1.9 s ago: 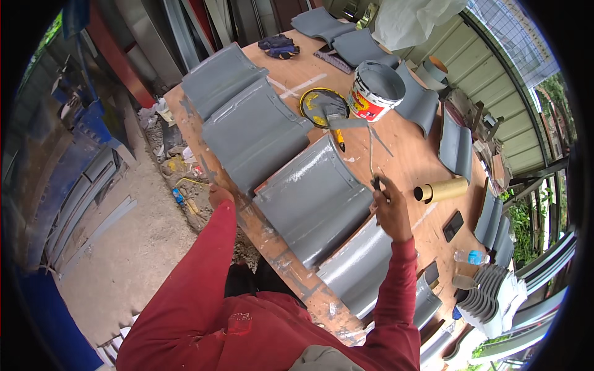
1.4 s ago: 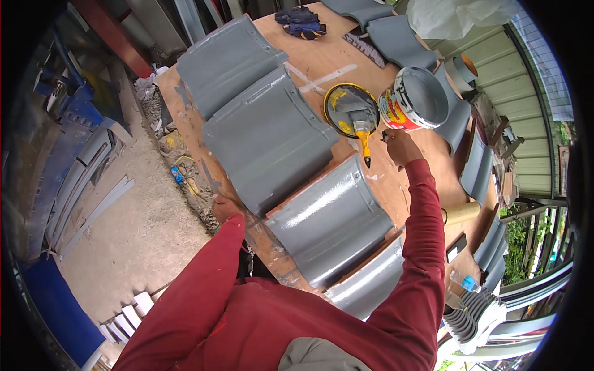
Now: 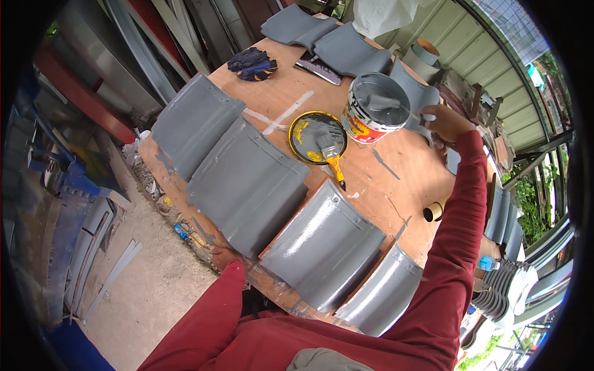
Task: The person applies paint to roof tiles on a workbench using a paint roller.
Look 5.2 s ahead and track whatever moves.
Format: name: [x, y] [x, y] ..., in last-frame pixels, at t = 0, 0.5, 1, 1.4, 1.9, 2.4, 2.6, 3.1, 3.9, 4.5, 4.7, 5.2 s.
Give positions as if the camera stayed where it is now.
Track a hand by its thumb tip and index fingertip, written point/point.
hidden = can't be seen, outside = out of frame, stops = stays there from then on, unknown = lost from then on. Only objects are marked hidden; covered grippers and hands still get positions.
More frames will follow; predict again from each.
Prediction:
small paint roller with black handle: [405, 110] [405, 102] [420, 101] [412, 110] [416, 119] [384, 139] [412, 178] outside outside [446, 361] [447, 350] [455, 340]
left hand: [211, 248]/[219, 252] [211, 247]/[221, 253] [211, 247]/[220, 251] [209, 246]/[218, 251] [208, 246]/[218, 252] [209, 243]/[219, 249] [209, 235]/[219, 242] [219, 214]/[214, 217] [341, 330]/[334, 325] [327, 326]/[326, 325] [326, 324]/[322, 323] [320, 319]/[312, 320]
right hand: [427, 124]/[417, 112] [423, 118]/[416, 108] [439, 140]/[440, 119] [416, 152]/[424, 135] [413, 150]/[403, 142] [388, 169]/[378, 167] [404, 218]/[393, 212] outside outside outside/[444, 370] [451, 359]/[449, 357] [464, 349]/[462, 347]

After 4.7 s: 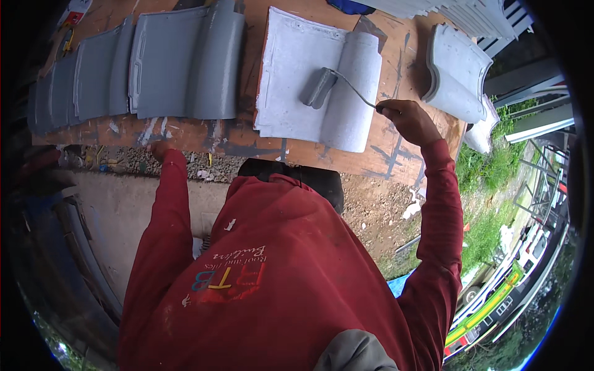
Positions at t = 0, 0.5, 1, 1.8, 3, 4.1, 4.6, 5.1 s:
small paint roller with black handle: [353, 89] [365, 67] [366, 73] [357, 96] [336, 113] [310, 64] [319, 70] [356, 85]
left hand: [150, 141]/[160, 145] [171, 144]/[168, 151] [166, 153]/[172, 155] [169, 146]/[168, 150] stops
right hand: [385, 110]/[380, 109] [408, 82]/[404, 83] [408, 87]/[404, 87] [398, 115]/[394, 111] [376, 136]/[371, 132] [358, 83]/[351, 80] [366, 87]/[359, 84] [399, 102]/[395, 100]

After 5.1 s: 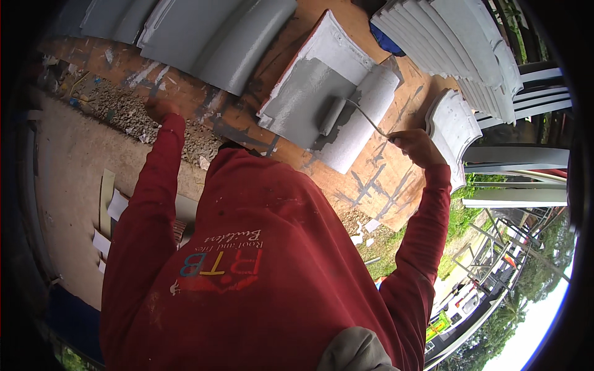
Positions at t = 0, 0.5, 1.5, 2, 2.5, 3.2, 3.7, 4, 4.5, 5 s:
small paint roller with black handle: [362, 112] [386, 117] [368, 113] [371, 118] [359, 90] [358, 83] [388, 105] [346, 72] [361, 81] [390, 102]
right hand: [395, 142]/[391, 138] [427, 141]/[428, 132] [402, 130]/[400, 126] [406, 135]/[405, 133] [398, 103]/[396, 102] [397, 96]/[393, 94] [420, 114]/[417, 114] [393, 89]/[389, 88] [401, 94]/[396, 95] [418, 111]/[417, 121]

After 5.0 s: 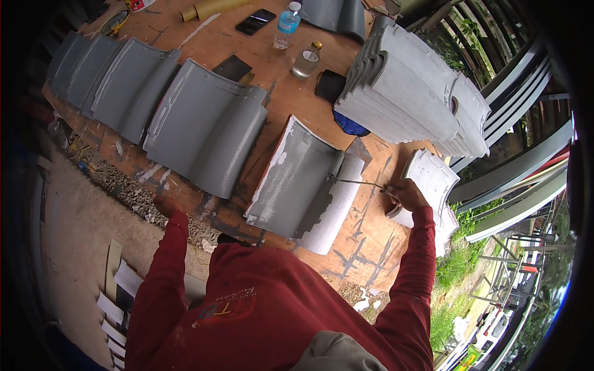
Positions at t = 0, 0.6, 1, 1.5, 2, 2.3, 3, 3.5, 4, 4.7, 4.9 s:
small paint roller with black handle: [358, 183] [347, 190] [348, 187] [341, 196] [321, 158] [326, 161] [318, 160] [314, 154] [336, 170] [275, 222] [298, 210]
right hand: [385, 184]/[386, 193] [379, 194]/[377, 196] [380, 193]/[379, 198] [371, 207]/[371, 207] [360, 163]/[358, 167] [363, 162]/[363, 169] [355, 160]/[353, 163] [352, 155]/[351, 159] [368, 188]/[364, 189] [313, 242]/[308, 239] [338, 222]/[334, 217]

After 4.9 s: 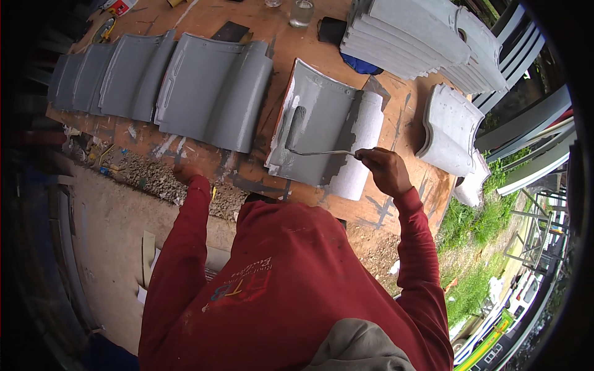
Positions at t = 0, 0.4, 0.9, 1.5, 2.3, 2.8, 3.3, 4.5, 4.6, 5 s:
small paint roller with black handle: [320, 153] [323, 126] [316, 127] [318, 141] [309, 161] [312, 168] [304, 184] [307, 190] [302, 189] [345, 201]
right hand: [364, 160]/[360, 155] [359, 127]/[357, 126] [358, 133]/[354, 130] [355, 143]/[353, 141] [348, 165]/[344, 161] [352, 171]/[349, 169] [340, 191]/[337, 185] [345, 196]/[344, 193] [342, 196]/[341, 192] [377, 205]/[376, 202]

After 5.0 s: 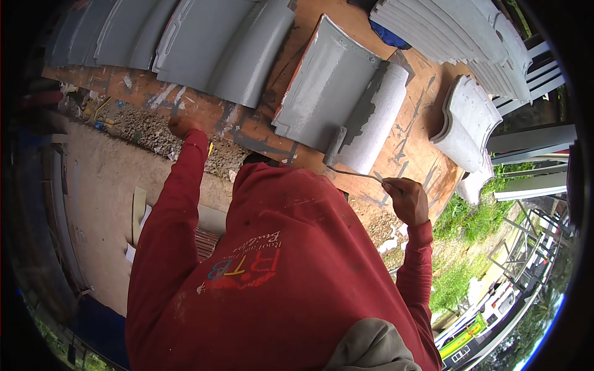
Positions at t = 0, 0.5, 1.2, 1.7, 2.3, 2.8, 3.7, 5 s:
small paint roller with black handle: [354, 173] [330, 119] [348, 70] [349, 69] [374, 92] [391, 104] [373, 102] [395, 118]
left hand: [169, 118]/[174, 117] [168, 119]/[172, 118] [168, 121]/[173, 122] [172, 119]/[179, 117] [186, 101]/[184, 105] [181, 104]/[182, 106] [236, 113]/[234, 103] [260, 103]/[270, 113]
right hand: [386, 184]/[386, 181] [373, 132]/[369, 129] [391, 79]/[390, 87] [389, 82]/[385, 85] [404, 100]/[403, 99] [420, 113]/[419, 115] [380, 149]/[381, 136] [386, 172]/[386, 159]

